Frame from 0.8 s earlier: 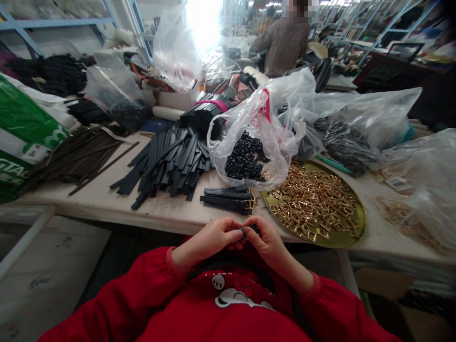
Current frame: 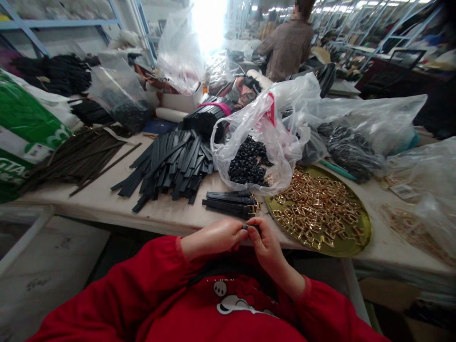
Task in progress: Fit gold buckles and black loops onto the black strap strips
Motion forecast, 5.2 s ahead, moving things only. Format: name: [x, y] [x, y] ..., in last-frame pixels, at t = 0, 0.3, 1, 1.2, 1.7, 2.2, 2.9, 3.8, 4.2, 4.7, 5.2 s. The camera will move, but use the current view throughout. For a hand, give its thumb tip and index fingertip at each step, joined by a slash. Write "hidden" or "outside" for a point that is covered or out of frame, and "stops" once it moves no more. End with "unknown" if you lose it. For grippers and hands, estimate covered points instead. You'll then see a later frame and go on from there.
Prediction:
black strap with gold buckle: [247, 227] [235, 193] [227, 196] [227, 196] hidden hidden hidden hidden hidden hidden hidden
black strap strip: hidden hidden hidden [188, 157] [220, 220] [226, 223] [245, 211] [251, 206] [250, 206] [248, 209] [245, 202]
gold buckle: hidden hidden hidden hidden hidden hidden hidden hidden hidden [275, 194] [253, 207]
small black loop: hidden hidden hidden hidden hidden [253, 187] [249, 209] hidden hidden hidden hidden
left hand: [249, 232]/[242, 245] [225, 190]/[223, 188] [187, 157]/[186, 158] [194, 155]/[189, 159] [237, 200]/[232, 184] [242, 211]/[245, 205] [241, 212]/[241, 221] [249, 213]/[250, 219] [252, 212]/[250, 216] [250, 216]/[249, 220] [257, 211]/[251, 209]
right hand: [249, 227]/[247, 225] [247, 193]/[246, 195] [250, 193]/[251, 188] [261, 185]/[260, 181] [249, 177]/[250, 179] [257, 186]/[255, 184] [253, 207]/[251, 203] [280, 197]/[281, 200] [288, 192]/[286, 195] [276, 195]/[280, 198] [255, 203]/[252, 214]

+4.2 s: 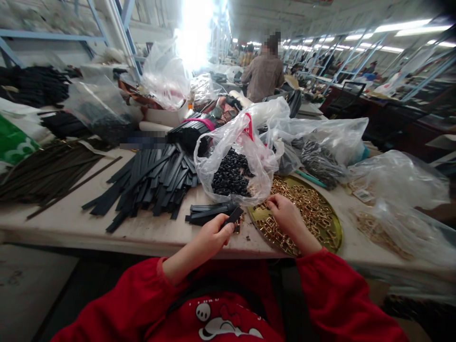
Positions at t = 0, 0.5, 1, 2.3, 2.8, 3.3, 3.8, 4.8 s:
black strap strip: [232, 219] [231, 222] [227, 216] [231, 236] [221, 237] [227, 234] stops
gold buckle: hidden [258, 205] [235, 220] [233, 230] [228, 230] [222, 237] [224, 240] [224, 240]
left hand: [234, 225]/[233, 229] [232, 230]/[232, 233] [238, 223]/[233, 222] [230, 243]/[235, 246] [226, 241]/[226, 246] [227, 242]/[225, 250] stops
right hand: [269, 203]/[267, 206] [259, 206]/[263, 209] [237, 216]/[235, 227] [237, 228]/[231, 222] [232, 229]/[234, 228] [232, 231]/[230, 239] [235, 233]/[234, 239] [230, 236]/[233, 238]

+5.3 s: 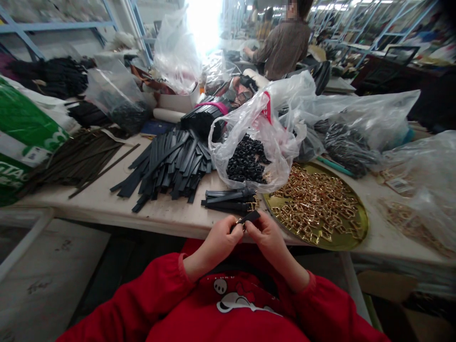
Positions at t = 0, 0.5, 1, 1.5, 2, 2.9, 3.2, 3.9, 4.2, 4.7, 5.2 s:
black strap strip: [249, 219] [250, 229] [245, 219] [241, 198] [240, 195] [239, 210] [237, 213] [238, 223] [241, 222] [244, 227] [245, 228]
gold buckle: [241, 225] [238, 230] [239, 215] hidden hidden hidden hidden hidden [256, 213] [257, 222] [256, 229]
small black loop: hidden hidden hidden hidden [257, 174] [243, 210] [241, 214] [242, 225] hidden hidden hidden
left hand: [241, 226]/[239, 235] [241, 232]/[238, 240] [242, 221]/[240, 217] [239, 202]/[238, 208] [238, 197]/[238, 205] [235, 214]/[240, 203] [239, 213]/[237, 207] [245, 225]/[238, 223] [244, 228]/[245, 222] [250, 236]/[251, 234] [245, 230]/[242, 244]
right hand: [246, 222]/[249, 226] [246, 232]/[249, 232] [247, 226]/[244, 224] [259, 177]/[258, 176] [256, 175]/[258, 177] [249, 203]/[244, 207] [243, 212]/[237, 210] [245, 220]/[248, 224] [248, 213]/[254, 212] [249, 220]/[249, 222] [248, 227]/[241, 227]

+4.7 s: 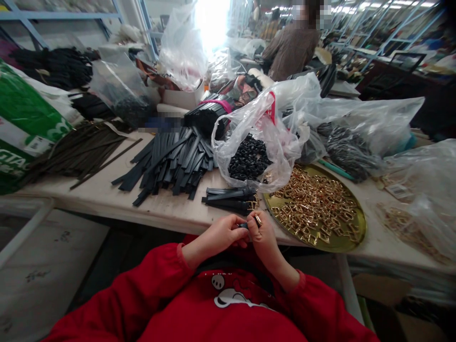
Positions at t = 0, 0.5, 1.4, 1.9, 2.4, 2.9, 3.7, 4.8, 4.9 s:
black strap strip: [244, 225] [245, 226] [223, 192] hidden hidden hidden hidden hidden hidden
black strap strip: hidden hidden hidden [217, 211] [219, 219] [218, 217] [242, 215] [247, 205] [244, 204]
small black loop: hidden hidden hidden hidden hidden [248, 169] [237, 216] [238, 211] hidden
left hand: [250, 234]/[250, 232] [245, 228]/[241, 241] [192, 172]/[191, 170] [211, 218]/[209, 214] [230, 195]/[233, 194] [231, 199]/[235, 194] [233, 222]/[231, 230] [242, 216]/[241, 212] [243, 210]/[242, 214]
right hand: [249, 218]/[249, 220] [248, 225]/[241, 224] [240, 194]/[240, 187] [247, 188]/[246, 182] [248, 168]/[241, 163] [246, 168]/[250, 171] [243, 218]/[243, 215] [242, 209]/[239, 211] [246, 208]/[242, 215]

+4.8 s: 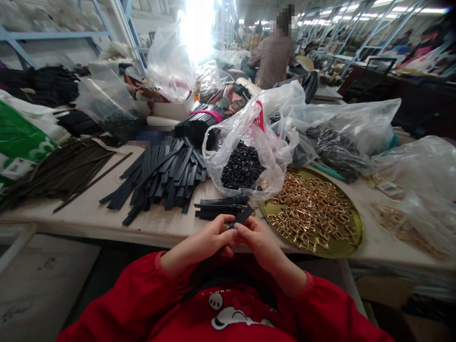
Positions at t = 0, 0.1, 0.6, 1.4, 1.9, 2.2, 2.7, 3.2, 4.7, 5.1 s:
black strap strip: [241, 219] [238, 217] [242, 220] [237, 218] [248, 228] [247, 225] [243, 223] [242, 224] [232, 199] [234, 214]
gold buckle: hidden hidden hidden [245, 230] [238, 232] [237, 230] [236, 226] [238, 227] hidden hidden
small black loop: hidden hidden hidden hidden hidden hidden hidden hidden [237, 189] [241, 210]
left hand: [236, 232]/[236, 226] [237, 224]/[237, 228] [240, 228]/[237, 235] [242, 227]/[238, 233] [242, 236]/[241, 247] [242, 234]/[239, 240] [242, 231]/[235, 236] [246, 232]/[239, 237] [231, 201]/[228, 206] [235, 217]/[233, 221]
right hand: [235, 224]/[234, 225] [240, 222]/[237, 229] [275, 201]/[275, 200] [242, 236]/[243, 226] [244, 230]/[244, 229] [243, 229]/[245, 233] [245, 222]/[244, 230] [248, 220]/[246, 230] [238, 189]/[240, 187] [244, 209]/[245, 209]

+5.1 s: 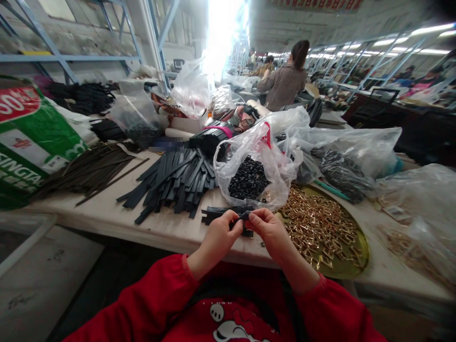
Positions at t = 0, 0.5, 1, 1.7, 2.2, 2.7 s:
black strap strip: [241, 219] [243, 231] [241, 235] [239, 239] [244, 245] [244, 249]
small black loop: [247, 217] [247, 229] [247, 234] [246, 241] hidden hidden
left hand: [242, 222]/[240, 227] [247, 234]/[244, 240] [247, 237]/[246, 243] [243, 241]/[237, 237] [248, 251]/[247, 248] [246, 250]/[245, 251]
right hand: [251, 216]/[251, 217] [248, 232]/[247, 229] [250, 233]/[241, 230] [250, 240]/[246, 241] [250, 238]/[256, 242] [246, 243]/[247, 245]

